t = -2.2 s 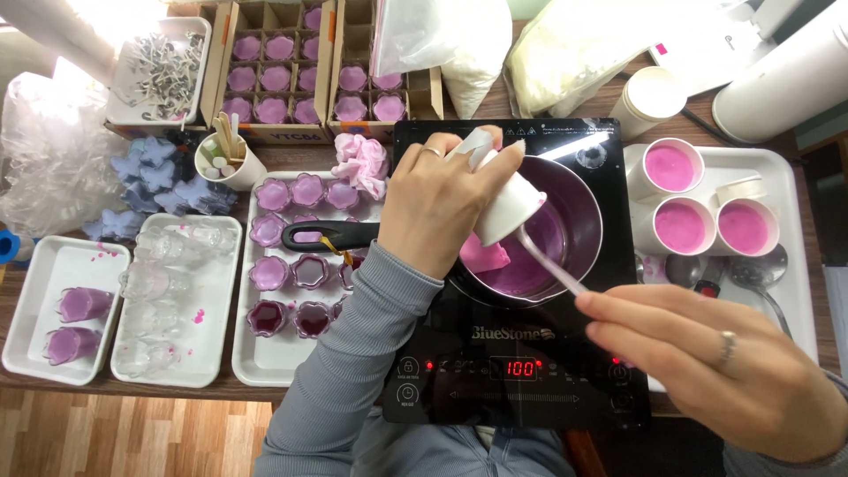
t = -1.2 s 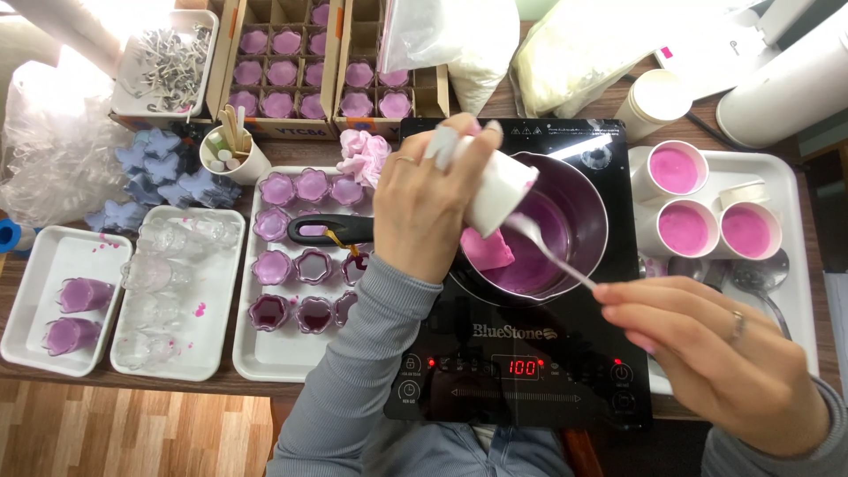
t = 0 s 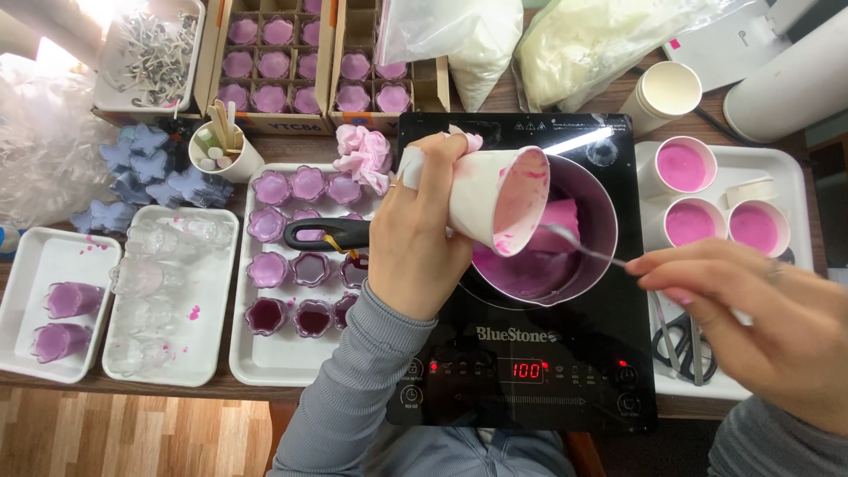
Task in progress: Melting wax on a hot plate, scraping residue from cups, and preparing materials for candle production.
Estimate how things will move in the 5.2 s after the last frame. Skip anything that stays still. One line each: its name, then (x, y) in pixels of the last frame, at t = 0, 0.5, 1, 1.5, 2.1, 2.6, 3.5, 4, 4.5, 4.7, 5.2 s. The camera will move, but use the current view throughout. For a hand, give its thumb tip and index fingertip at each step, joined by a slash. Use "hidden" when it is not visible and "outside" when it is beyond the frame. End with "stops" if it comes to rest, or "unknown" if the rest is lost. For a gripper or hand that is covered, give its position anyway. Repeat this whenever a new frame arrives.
white paper cup with pink wax residue: (501, 199) (496, 187) (491, 190) (491, 191) (497, 189) (502, 196) (504, 189) (506, 187) (505, 177) stops
long metal spoon: (603, 257) (636, 231) (624, 234) (627, 229) (583, 281) (592, 244) (613, 242) (594, 280) (622, 236) (653, 223) (646, 226)
pink wax block: (558, 224) hidden hidden hidden (499, 262) (564, 229) (510, 262) (508, 260) hidden hidden hidden
small pink-stained tissue scrap: (466, 139) (455, 136) (448, 140) (448, 143) (451, 148) (457, 155) (459, 153) (458, 151) (451, 147) stops
left hand: (468, 204)/(465, 139) (471, 208)/(452, 137) (472, 215)/(446, 140) (473, 219)/(444, 146) (485, 232)/(449, 152) (488, 234)/(454, 160) (492, 233)/(457, 157) (491, 234)/(456, 153) (487, 234)/(449, 152) stops
right hand: (668, 285)/(652, 277) (686, 215)/(669, 208) (661, 223)/(643, 219) (677, 213)/(654, 211) (651, 297)/(636, 290) (625, 254)/(615, 244) (661, 212)/(645, 215) (646, 265)/(632, 258) (665, 222)/(654, 218) (695, 203)/(686, 210) (701, 200)/(687, 199)

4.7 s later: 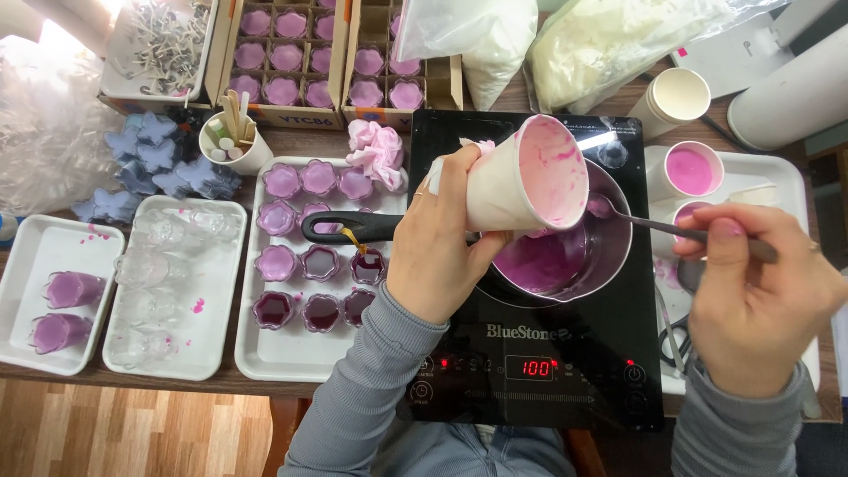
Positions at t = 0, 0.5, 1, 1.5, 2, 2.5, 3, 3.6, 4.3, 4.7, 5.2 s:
white paper cup with pink wax residue: (530, 178) (527, 178) (525, 177) (557, 198) (531, 211) (545, 218) (579, 219) (661, 229) outside (766, 173) (730, 188)
long metal spoon: (669, 228) (661, 231) (599, 242) (642, 250) (620, 248) (621, 275) (628, 280) stops
pink wax block: hidden hidden (520, 243) hidden hidden hidden hidden (522, 201) stops
small pink-stained tissue scrap: (478, 146) (476, 147) (476, 144) (524, 163) hidden hidden hidden (634, 188) hidden hidden hidden
left hand: (507, 233)/(478, 148) (506, 233)/(476, 149) (505, 229)/(476, 148) (542, 248)/(524, 172) (552, 242)/(532, 172) (557, 252)/(549, 178) (572, 266)/(557, 189) (638, 278)/(634, 187) (839, 170)/outside (759, 166)/(768, 146) (739, 180)/(735, 165)
right hand: (718, 208)/(707, 214) (722, 206)/(706, 204) (637, 242)/(634, 234) (669, 240)/(667, 221) (655, 256)/(649, 234) (630, 296)/(639, 264) (625, 295)/(691, 218) (639, 272)/outside outside (789, 186)/outside (749, 200)/(808, 159)

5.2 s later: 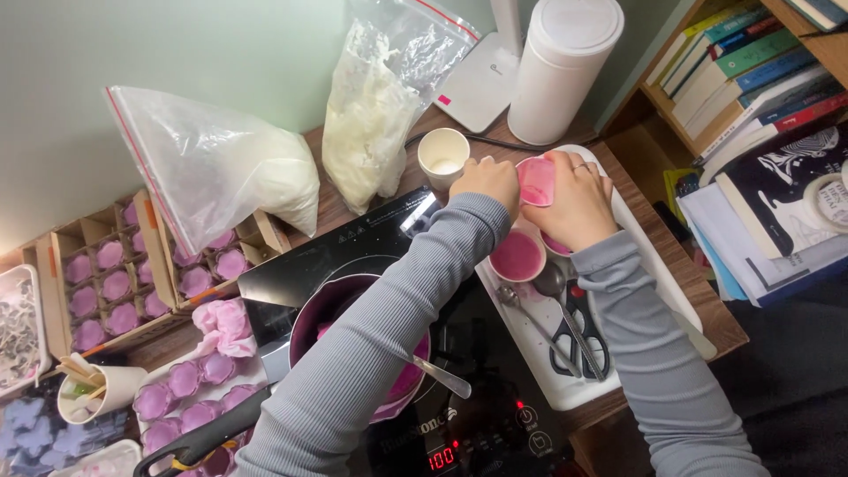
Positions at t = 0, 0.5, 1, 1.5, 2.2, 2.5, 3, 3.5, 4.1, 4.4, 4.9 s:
white paper cup with pink wax residue: (537, 183) (533, 185) (539, 168) (545, 151) stops
large pink-stained wipe: (225, 329) (225, 329) (225, 329) (225, 329) (225, 329) (228, 307) (181, 302) outside outside outside outside
left hand: (509, 197)/(502, 184) (505, 203)/(502, 190) (405, 215)/(402, 184) (146, 386)/(135, 361) (185, 336)/(178, 317) (196, 306)/(201, 301) (139, 309)/(130, 288) (18, 396)/(1, 362) outside outside outside
right hand: (527, 208)/(547, 157) (511, 212)/(546, 155) (420, 232)/(418, 185) (167, 405)/(158, 369) (204, 324)/(200, 306) (211, 322)/(206, 301) (163, 285)/(170, 277) outside outside outside outside

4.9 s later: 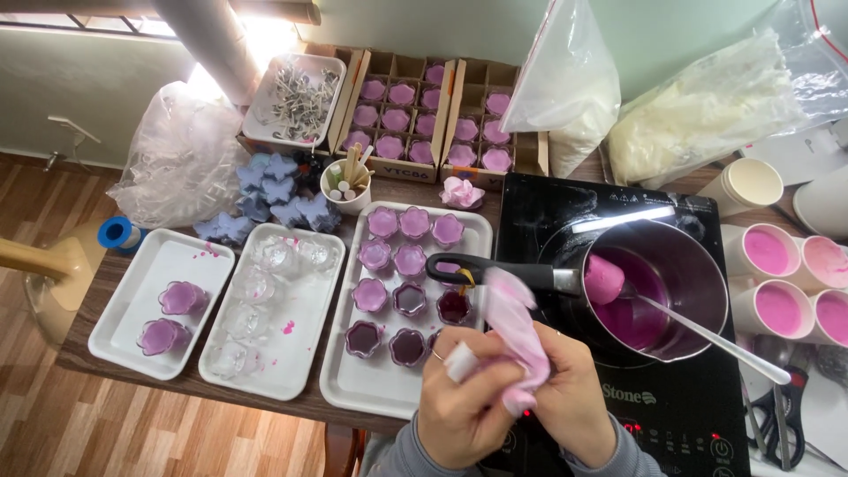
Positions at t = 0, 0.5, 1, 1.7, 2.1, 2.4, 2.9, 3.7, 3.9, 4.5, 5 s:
large pink-stained wipe: (515, 338) (534, 380) (530, 405) (542, 398) (554, 397) (555, 389) (553, 365) (555, 366) (553, 382) (557, 368) (561, 377)
left hand: (534, 390)/(521, 368) (532, 435)/(529, 395) (492, 434)/(506, 410) (520, 384)/(522, 378) (572, 428)/(547, 370) (524, 377)/(523, 373) (532, 386)/(515, 344) (501, 345)/(511, 329) (493, 346)/(501, 328) (503, 394)/(501, 332) (502, 382)/(486, 369)
right hand: (492, 376)/(495, 339) (497, 420)/(502, 360) (520, 433)/(507, 395) (554, 397)/(553, 406) (572, 382)/(573, 377) (571, 380)/(580, 358) (565, 373)/(565, 334) (597, 341)/(590, 326) (598, 348)/(590, 331) (581, 409)/(589, 321) (600, 377)/(607, 356)

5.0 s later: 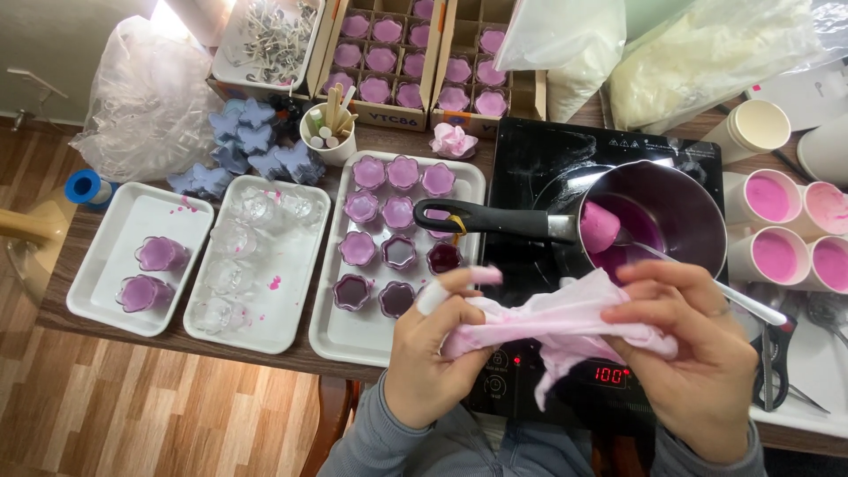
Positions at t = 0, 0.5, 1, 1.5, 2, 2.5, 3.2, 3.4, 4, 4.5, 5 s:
large pink-stained wipe: (560, 331) (527, 341) (524, 331) (549, 353) (569, 367) (606, 378) (748, 273) (719, 288) (584, 329) (511, 284) (651, 356)
small pink-stained tissue scrap: hidden hidden hidden hidden (512, 316) (583, 328) (602, 342) (604, 344) (574, 364) (529, 319) (533, 321)
left hand: (499, 338)/(482, 324) (477, 319)/(474, 296) (473, 332)/(496, 292) (528, 391)/(544, 340) (529, 360)/(504, 317) (588, 365)/(587, 328) (598, 355)/(601, 340) (600, 349)/(605, 341) (573, 367)/(576, 360) (526, 327)/(527, 315) (534, 329)/(534, 317)
right hand: (601, 330)/(610, 309) (558, 346)/(546, 304) (586, 335)/(591, 278) (622, 344)/(550, 297) (594, 364)/(580, 333) (620, 381)/(601, 356) (685, 322)/(700, 280) (681, 344)/(679, 310) (577, 384)/(565, 337) (512, 346)/(500, 313) (668, 395)/(637, 354)

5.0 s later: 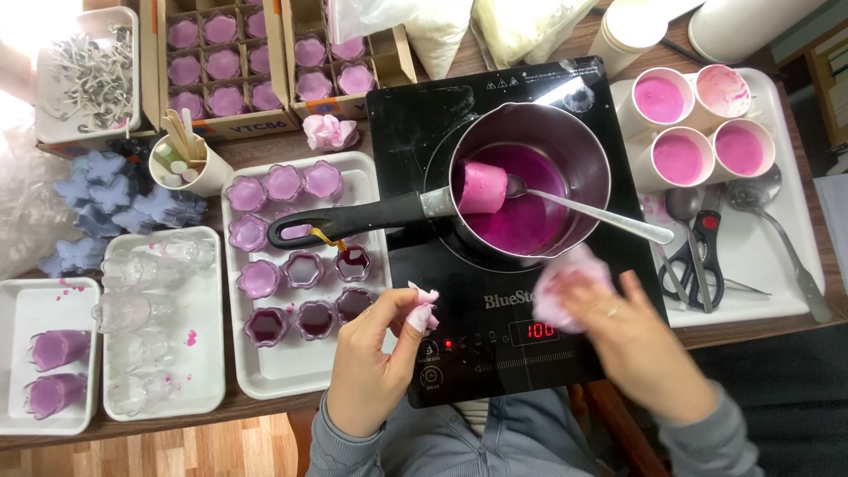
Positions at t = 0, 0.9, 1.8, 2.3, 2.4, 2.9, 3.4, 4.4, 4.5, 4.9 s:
large pink-stained wipe: (570, 288) (605, 229) (596, 252) (585, 100) (577, 89) (581, 127) (592, 245) (617, 222) (608, 249) (520, 295)
small pink-stained tissue scrap: (424, 301) (486, 309) (501, 316) (531, 316) (551, 318) (591, 328) (600, 334) (585, 316) (576, 313) (496, 308)
left hand: (425, 310)/(426, 296) (487, 325)/(486, 311) (501, 332)/(500, 317) (531, 335)/(532, 316) (554, 338)/(553, 321) (583, 353)/(589, 330) (580, 360)/(596, 335) (573, 350)/(588, 315) (557, 346)/(573, 316) (488, 332)/(497, 306)
right hand: (593, 321)/(556, 290) (613, 269)/(585, 234) (609, 283)/(584, 256) (579, 159)/(564, 120) (569, 154)/(557, 117) (598, 192)/(566, 153) (620, 301)/(584, 259) (648, 286)/(605, 229) (638, 311)/(602, 268) (545, 338)/(500, 298)

